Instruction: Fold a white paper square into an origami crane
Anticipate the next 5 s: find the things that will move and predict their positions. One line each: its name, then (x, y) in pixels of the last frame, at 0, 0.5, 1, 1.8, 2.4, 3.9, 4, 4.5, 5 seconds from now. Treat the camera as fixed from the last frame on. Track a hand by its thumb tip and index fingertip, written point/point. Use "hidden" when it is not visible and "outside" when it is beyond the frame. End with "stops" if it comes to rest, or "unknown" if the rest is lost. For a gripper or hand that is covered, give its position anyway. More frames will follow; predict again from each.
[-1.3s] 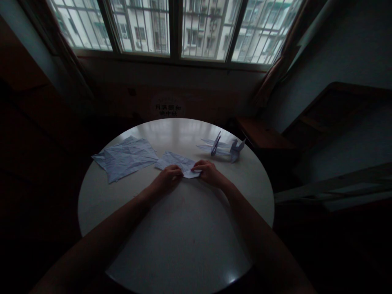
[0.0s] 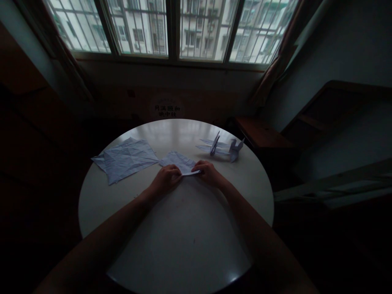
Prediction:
left hand: (182, 177)/(182, 178) (180, 174)/(180, 178) (182, 176)/(186, 174) (180, 177)/(184, 177) (184, 178)/(183, 181) (182, 171)/(180, 176) (180, 172)/(183, 170) (185, 179)/(189, 176) (184, 180)/(189, 174)
right hand: (196, 174)/(191, 172) (193, 167)/(193, 164) (192, 168)/(191, 161) (195, 177)/(192, 176) (194, 178)/(192, 178) (191, 166)/(190, 163) (192, 166)/(191, 161) (195, 164)/(195, 160) (192, 173)/(190, 168)

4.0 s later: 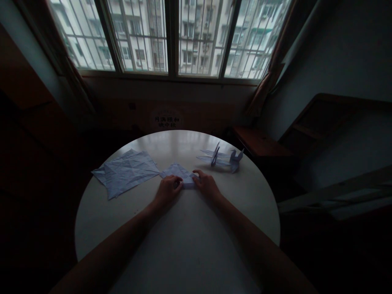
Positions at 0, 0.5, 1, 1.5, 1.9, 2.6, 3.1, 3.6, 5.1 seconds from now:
left hand: (181, 184)/(184, 182) (186, 192)/(190, 188) (185, 192)/(190, 186) (186, 192)/(190, 186) (185, 192)/(190, 185) (185, 192)/(189, 185) (187, 195)/(193, 190) (186, 192)/(191, 185) (184, 194)/(188, 187)
right hand: (193, 178)/(192, 173) (196, 175)/(195, 171) (193, 184)/(191, 180) (191, 185)/(189, 178) (190, 188)/(189, 185) (207, 175)/(208, 175) (190, 187)/(187, 182) (191, 186)/(187, 180) (190, 191)/(187, 181)

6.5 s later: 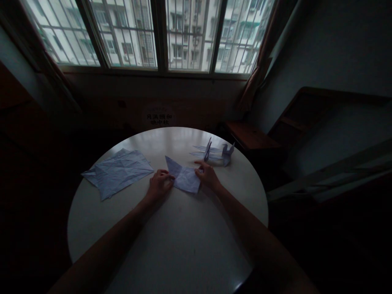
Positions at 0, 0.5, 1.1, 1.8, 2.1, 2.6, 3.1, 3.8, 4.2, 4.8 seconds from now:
left hand: (172, 182)/(174, 179) (178, 186)/(182, 184) (178, 186)/(182, 184) (179, 186)/(182, 184) (178, 186)/(183, 184) (179, 186)/(182, 184) (182, 193)/(183, 177) (178, 186)/(181, 180) (177, 185)/(181, 181) (175, 185)/(179, 183)
right hand: (195, 169)/(194, 162) (192, 175)/(191, 170) (192, 176)/(191, 171) (192, 176)/(190, 171) (192, 176)/(191, 171) (192, 176)/(191, 171) (195, 168)/(193, 160) (195, 166)/(193, 166) (185, 191)/(182, 179) (191, 183)/(185, 180)

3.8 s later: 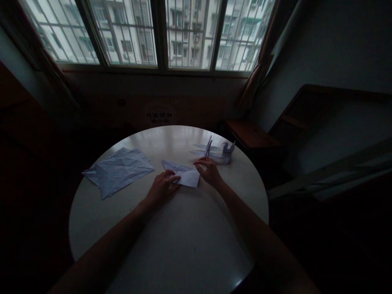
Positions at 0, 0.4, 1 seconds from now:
right hand: (196, 165)/(193, 165) (185, 190)/(182, 178) (191, 182)/(185, 178)

